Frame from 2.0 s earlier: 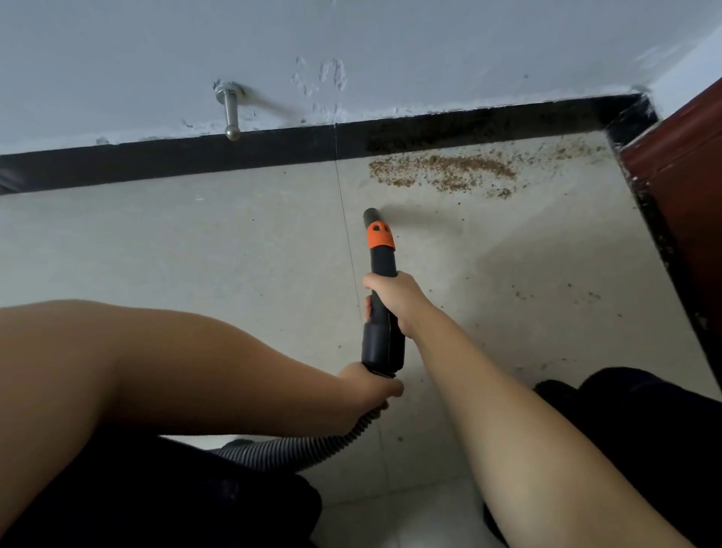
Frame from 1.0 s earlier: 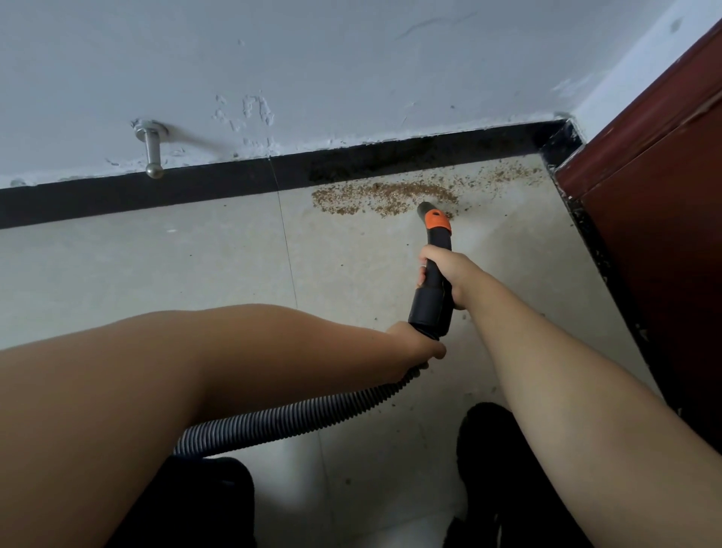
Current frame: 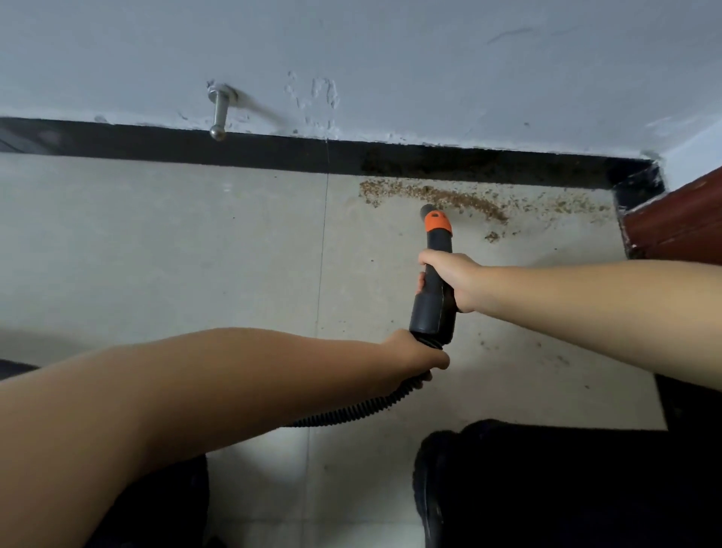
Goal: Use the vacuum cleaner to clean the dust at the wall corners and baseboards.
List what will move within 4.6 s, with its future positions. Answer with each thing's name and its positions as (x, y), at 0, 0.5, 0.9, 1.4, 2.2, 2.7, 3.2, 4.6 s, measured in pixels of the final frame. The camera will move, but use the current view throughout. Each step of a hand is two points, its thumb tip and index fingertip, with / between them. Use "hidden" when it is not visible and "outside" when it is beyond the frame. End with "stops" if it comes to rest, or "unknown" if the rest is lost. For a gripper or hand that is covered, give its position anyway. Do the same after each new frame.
vacuum hose with black and orange nozzle handle: (435, 298) (394, 311) (366, 303) (434, 289) (381, 281) (434, 271) (351, 272) (477, 344)
left hand: (442, 364)/(432, 356) (402, 368)/(397, 359) (378, 359)/(370, 353) (434, 345)/(426, 335) (392, 333)/(386, 327) (432, 324)/(427, 317) (367, 324)/(361, 319) (472, 407)/(471, 398)
right hand: (415, 267)/(420, 270) (382, 275)/(390, 273) (355, 269)/(363, 267) (427, 259)/(434, 259) (366, 249)/(373, 246) (428, 242)/(435, 242) (334, 243)/(340, 239) (466, 304)/(474, 305)

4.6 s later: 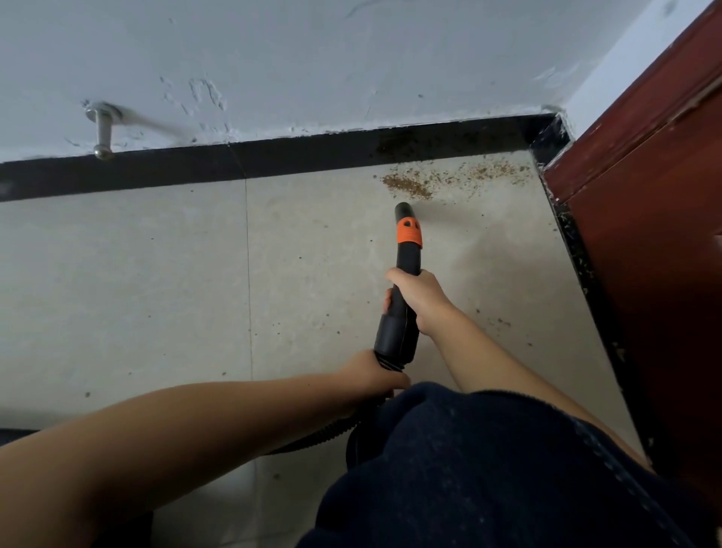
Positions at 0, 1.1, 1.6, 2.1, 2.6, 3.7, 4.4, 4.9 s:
vacuum hose with black and orange nozzle handle: (400, 320) (462, 307) (430, 305) (480, 278) (415, 291) (402, 268) (435, 245) (408, 261)
right hand: (386, 282)/(394, 281) (454, 278)/(463, 278) (410, 272)/(417, 272) (468, 246)/(475, 248) (394, 262)/(400, 259) (382, 241)/(388, 239) (419, 216)/(425, 216) (390, 232)/(395, 231)

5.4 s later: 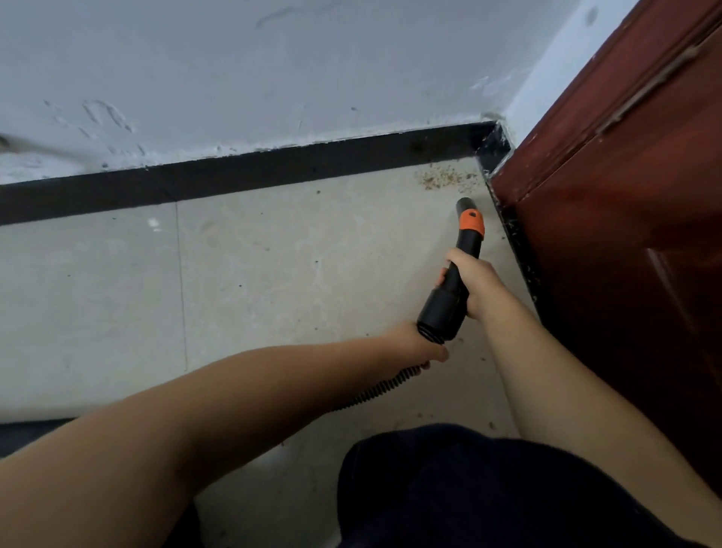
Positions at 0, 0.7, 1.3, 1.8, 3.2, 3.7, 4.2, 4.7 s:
vacuum hose with black and orange nozzle handle: (449, 297) (456, 286) (457, 275) (455, 278) (445, 261) (414, 279) (449, 252) (314, 276)
left hand: (445, 356)/(436, 344) (460, 340)/(453, 329) (461, 328)/(453, 318) (461, 329)/(454, 321) (454, 313)/(449, 305) (432, 332)/(427, 327) (456, 303)/(447, 298) (325, 332)/(317, 327)
right hand: (440, 263)/(447, 265) (442, 249)/(450, 253) (445, 238)/(452, 240) (437, 242)/(444, 242) (427, 227)/(433, 227) (392, 245)/(397, 243) (434, 219)/(440, 220) (300, 242)/(307, 240)

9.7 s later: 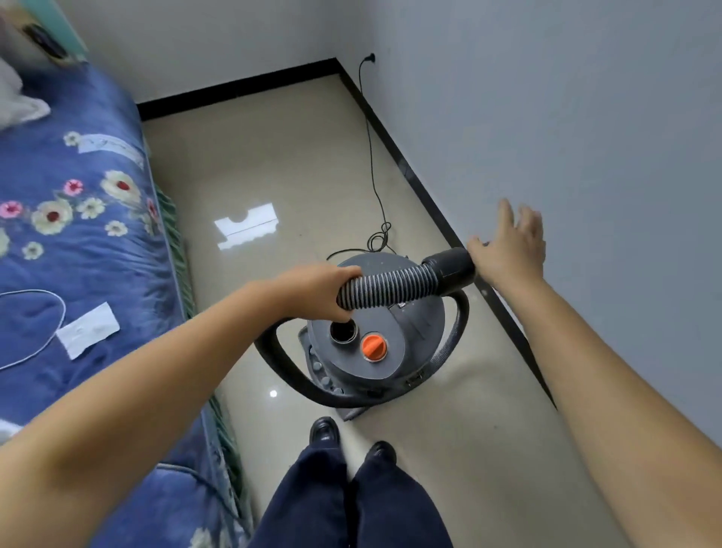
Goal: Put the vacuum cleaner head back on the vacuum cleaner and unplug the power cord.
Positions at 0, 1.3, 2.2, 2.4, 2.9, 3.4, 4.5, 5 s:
vacuum hose with black and orange nozzle handle: (447, 271) (434, 247) (435, 306) (436, 302) (395, 250) stops
left hand: (350, 313)/(357, 294) (405, 223)/(418, 216) (438, 288)/(425, 271) (438, 279)/(430, 271) (399, 180)/(401, 184) (258, 80)/(267, 86) outside outside
right hand: (475, 235)/(500, 203) (443, 258)/(457, 273) (440, 301)/(442, 315) (440, 298)/(443, 311) (422, 193)/(421, 198) (308, 99)/(321, 103) outside outside

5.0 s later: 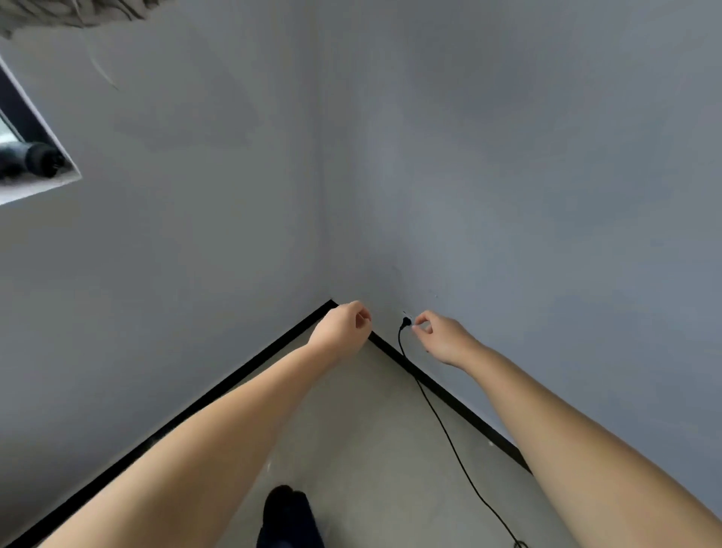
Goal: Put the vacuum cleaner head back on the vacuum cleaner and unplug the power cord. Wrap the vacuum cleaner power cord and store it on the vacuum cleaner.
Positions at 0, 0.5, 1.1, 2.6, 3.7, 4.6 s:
black power cord with plug: (465, 470) (465, 470) (465, 470) (449, 352) outside outside
left hand: (359, 320)/(367, 321) (371, 262)/(374, 266) (382, 297)/(396, 291) (425, 332)/(432, 337) (538, 528)/(501, 484) outside
right hand: (413, 324)/(414, 325) (410, 294)/(408, 299) (404, 318)/(405, 325) (471, 305)/(459, 294) unknown

